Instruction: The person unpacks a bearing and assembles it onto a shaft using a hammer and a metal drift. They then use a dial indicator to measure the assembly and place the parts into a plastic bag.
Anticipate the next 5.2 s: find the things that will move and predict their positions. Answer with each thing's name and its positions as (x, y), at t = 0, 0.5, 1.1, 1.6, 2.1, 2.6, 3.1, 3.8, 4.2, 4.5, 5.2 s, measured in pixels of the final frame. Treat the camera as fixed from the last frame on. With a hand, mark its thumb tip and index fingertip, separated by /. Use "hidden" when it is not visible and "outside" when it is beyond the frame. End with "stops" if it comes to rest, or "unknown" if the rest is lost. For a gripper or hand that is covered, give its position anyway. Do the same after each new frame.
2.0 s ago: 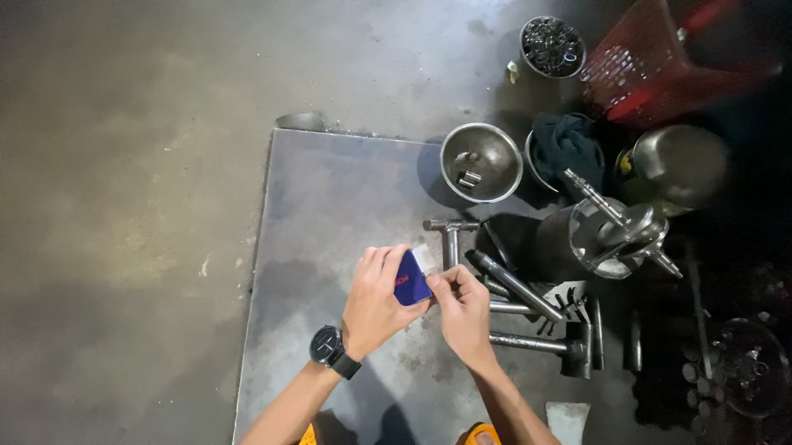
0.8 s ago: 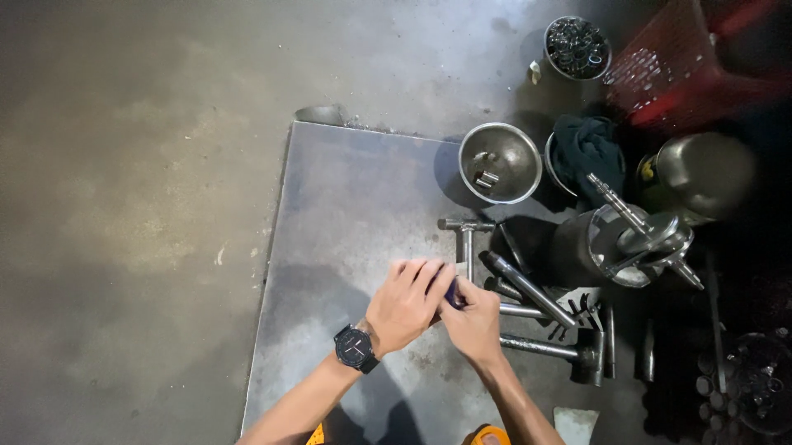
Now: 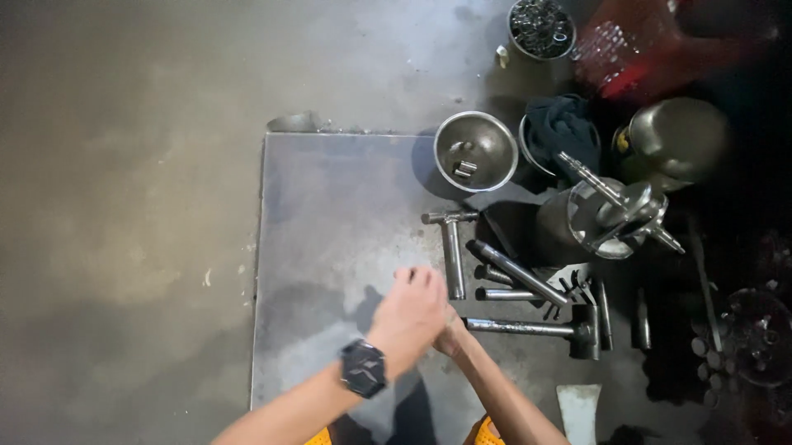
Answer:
small blue cardboard box: (393, 267) (368, 234) stops
steel ball bearing: hidden (408, 289) (405, 299) (417, 311) (400, 312) (396, 299) (402, 315) (395, 293) (397, 293) (403, 296) (411, 306)
clear plastic wrapper: hidden (406, 282) (405, 292) (417, 302) (400, 306) (403, 291) (405, 301) (390, 285) (388, 287) (392, 290) (405, 304)
left hand: (422, 320)/(428, 285) (403, 290)/(408, 281) (401, 298)/(400, 296) (406, 290)/(411, 292) (395, 279)/(402, 284) (400, 290)/(396, 274) (413, 315)/(405, 273) (384, 288)/(391, 278) (387, 289)/(392, 283) (390, 293)/(395, 285) (403, 314)/(406, 298)
right hand: (420, 295)/(416, 294) (427, 275)/(418, 270) (425, 285)/(419, 282) (423, 282)/(422, 286) (405, 294)/(405, 292) (424, 279)/(420, 281) (418, 290)/(414, 284) (419, 290)/(413, 286) (421, 292)/(416, 290) (425, 286)/(421, 286) (420, 295)/(417, 293)

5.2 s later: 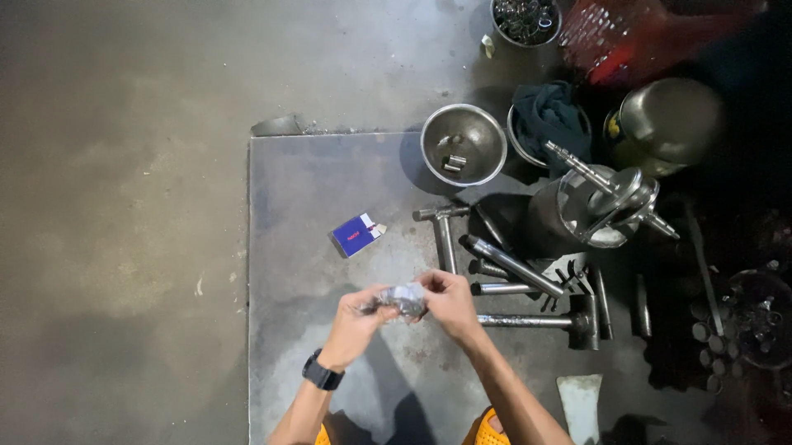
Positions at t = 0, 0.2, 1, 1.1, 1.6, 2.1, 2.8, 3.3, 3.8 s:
small blue cardboard box: (356, 234) (356, 234) (356, 234) (356, 234) (356, 234) (356, 234) (356, 234) (375, 241) (393, 270)
steel ball bearing: (405, 303) (397, 309) (390, 296) (378, 288) (396, 298) (407, 296) (435, 330) (460, 313) hidden
clear plastic wrapper: (398, 300) (394, 303) (390, 290) (381, 282) (395, 295) (390, 281) (423, 307) (446, 292) (406, 268)
left hand: (397, 311)/(399, 295) (390, 307)/(400, 302) (380, 294)/(387, 285) (372, 286)/(378, 272) (384, 302)/(387, 286) (378, 261)/(382, 263) (402, 299)/(404, 295) (380, 265)/(385, 228) (396, 294)/(397, 250)
right hand: (413, 291)/(410, 289) (413, 291)/(411, 294) (406, 283)/(401, 286) (412, 286)/(408, 283) (409, 302)/(395, 294) (396, 309)/(400, 302) (429, 303)/(422, 308) (453, 299)/(451, 299) (402, 301)/(410, 295)

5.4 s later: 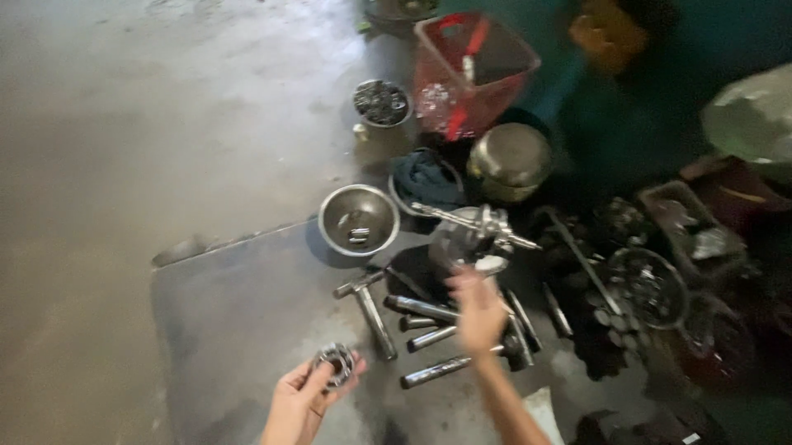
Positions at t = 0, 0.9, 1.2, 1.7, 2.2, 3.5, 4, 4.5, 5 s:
steel ball bearing: (334, 365) (228, 412) (229, 408) (275, 392) (299, 407) (283, 438) (283, 437) (300, 434) (313, 424)
steel crankshaft with connecting rod: (488, 225) (505, 235) (471, 299) (352, 402) (299, 428) (291, 435) (285, 441) outside (308, 433)
tubular metal drift: (432, 337) hidden hidden hidden hidden (447, 348) (498, 308) (482, 296) (295, 422)
left hand: (326, 364)/(344, 353) (192, 439)/(224, 382) (196, 443)/(216, 376) (286, 426)/(251, 353) outside/(257, 341) outside/(263, 414) outside/(261, 415) outside/(280, 407) outside/(294, 399)
right hand: (468, 282)/(458, 281) (537, 212)/(532, 213) (523, 235)/(514, 248) (408, 328)/(393, 327) (450, 291)/(399, 322) (445, 356)/(438, 346) (518, 331)/(518, 307) (478, 283)/(480, 273) (313, 425)/(309, 383)

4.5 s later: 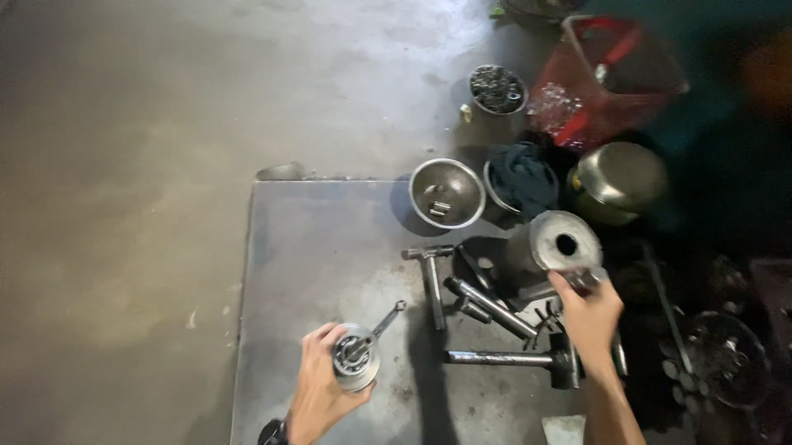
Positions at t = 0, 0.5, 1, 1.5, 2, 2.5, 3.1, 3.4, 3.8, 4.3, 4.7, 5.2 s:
steel ball bearing: (351, 354) (364, 349) (338, 354) (356, 326) (362, 332) (362, 334) (359, 337) (355, 342) (355, 344) (362, 341) (346, 349) (320, 360)
steel crankshaft with connecting rod: (355, 360) (367, 353) (342, 349) (359, 328) (362, 330) (362, 333) (360, 336) (354, 341) (355, 342) (362, 340) (350, 347) (325, 358)
tubular metal drift: (563, 286) (400, 326) (352, 349) (371, 310) (389, 318) (393, 323) (383, 334) (386, 337) (388, 339) (391, 337) (357, 344) (317, 354)
small steel hammer: (429, 268) (429, 268) (434, 255) (491, 261) (652, 308) (759, 439) (488, 352) (621, 422) outside (706, 399) (468, 282) (401, 268)
left hand: (370, 382)/(342, 324) (377, 378)/(356, 321) (357, 364)/(330, 322) (371, 344)/(349, 302) (377, 351)/(356, 307) (377, 355)/(360, 310) (373, 364)/(358, 318) (372, 364)/(353, 320) (372, 365)/(353, 319) (376, 366)/(360, 317) (368, 367)/(336, 315) (340, 373)/(308, 327)
right hand: (551, 277)/(556, 268) (394, 340)/(399, 304) (425, 268)/(438, 259) (486, 289)/(487, 272) (528, 372)/(538, 361) (479, 380)/(485, 352) (528, 418)/(528, 388) (503, 429)/(512, 404) outside/(561, 429) (569, 441)/(576, 416) (455, 306)/(465, 280) (381, 337)/(385, 303)

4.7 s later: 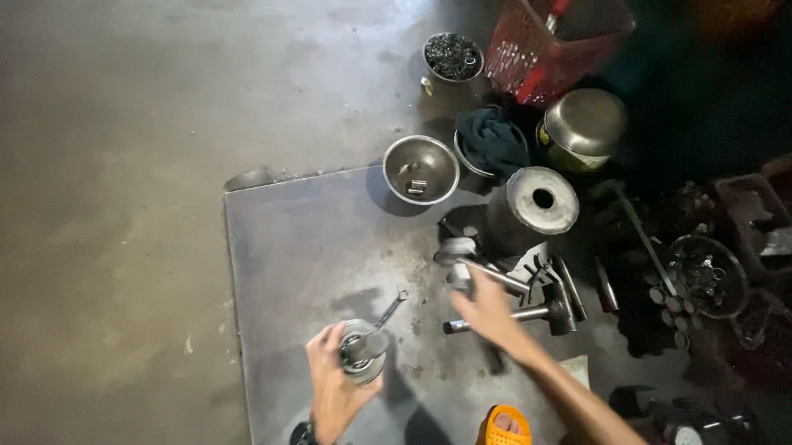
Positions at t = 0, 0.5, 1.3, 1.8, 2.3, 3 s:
steel ball bearing: (355, 354) (330, 369) (340, 366) (351, 359) (349, 363) (251, 363)
steel crankshaft with connecting rod: (359, 351) (335, 367) (343, 367) (354, 359) (354, 363) (212, 343)
tubular metal drift: (365, 347) (326, 365) (432, 295) (411, 304) stops
small steel hammer: (460, 271) (394, 268) stops
left hand: (379, 368)/(340, 323) (352, 379)/(314, 340) (359, 387)/(321, 335) (370, 387)/(328, 325) (371, 386)/(328, 326) (129, 352)/(216, 291)
right hand: (452, 295)/(458, 269) (387, 336)/(385, 303) (425, 302)/(440, 302) (348, 397)/(340, 328) (428, 300)/(426, 289) (456, 301)/(444, 283)

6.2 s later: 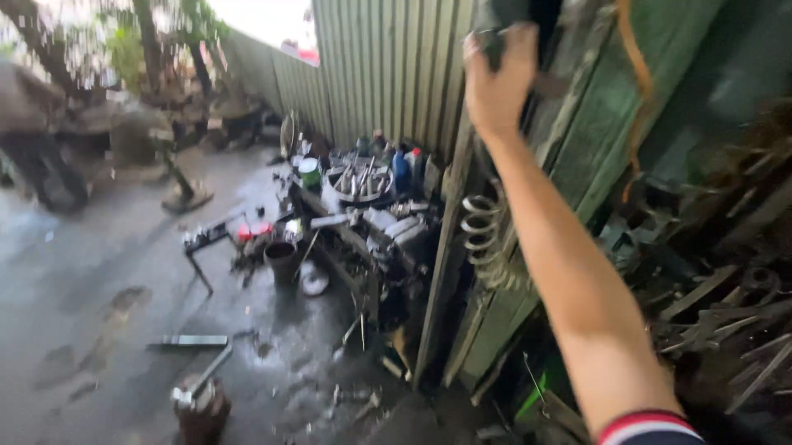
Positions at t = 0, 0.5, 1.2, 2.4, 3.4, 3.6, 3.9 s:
steel ball bearing: hidden (279, 420) (290, 425) (298, 428) outside outside (346, 426)
steel crankshaft with connecting rod: hidden (275, 428) (284, 435) (293, 439) outside outside (353, 431)
air blow gun with coiled hose: (495, 37) outside outside outside (386, 420) (400, 425) (466, 409)
left hand: (249, 440)/(274, 408) (246, 431)/(261, 403) (252, 436)/(270, 411) (262, 437)/(283, 409) outside/(381, 442) outside/(391, 443) outside/(348, 395)
right hand: (474, 45)/(491, 36) outside outside outside (376, 437)/(389, 430) (388, 437)/(401, 431) (443, 424)/(460, 414)

